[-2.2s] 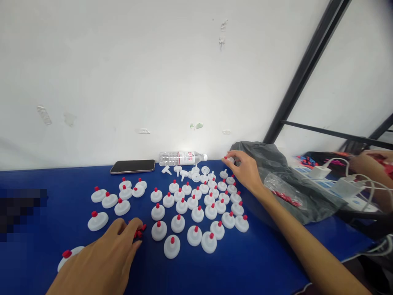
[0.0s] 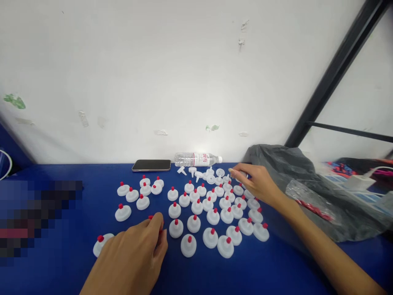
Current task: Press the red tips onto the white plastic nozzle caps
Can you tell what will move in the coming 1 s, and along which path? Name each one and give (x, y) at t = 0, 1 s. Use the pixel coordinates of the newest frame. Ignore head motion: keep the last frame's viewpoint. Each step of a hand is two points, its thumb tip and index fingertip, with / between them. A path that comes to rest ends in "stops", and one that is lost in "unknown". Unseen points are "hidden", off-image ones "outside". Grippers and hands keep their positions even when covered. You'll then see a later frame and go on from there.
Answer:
white plastic nozzle cap: (233, 175) (195, 221)
left hand: (155, 227)/(158, 238) (180, 235)/(189, 223)
right hand: (230, 171)/(234, 177) (200, 228)/(199, 225)

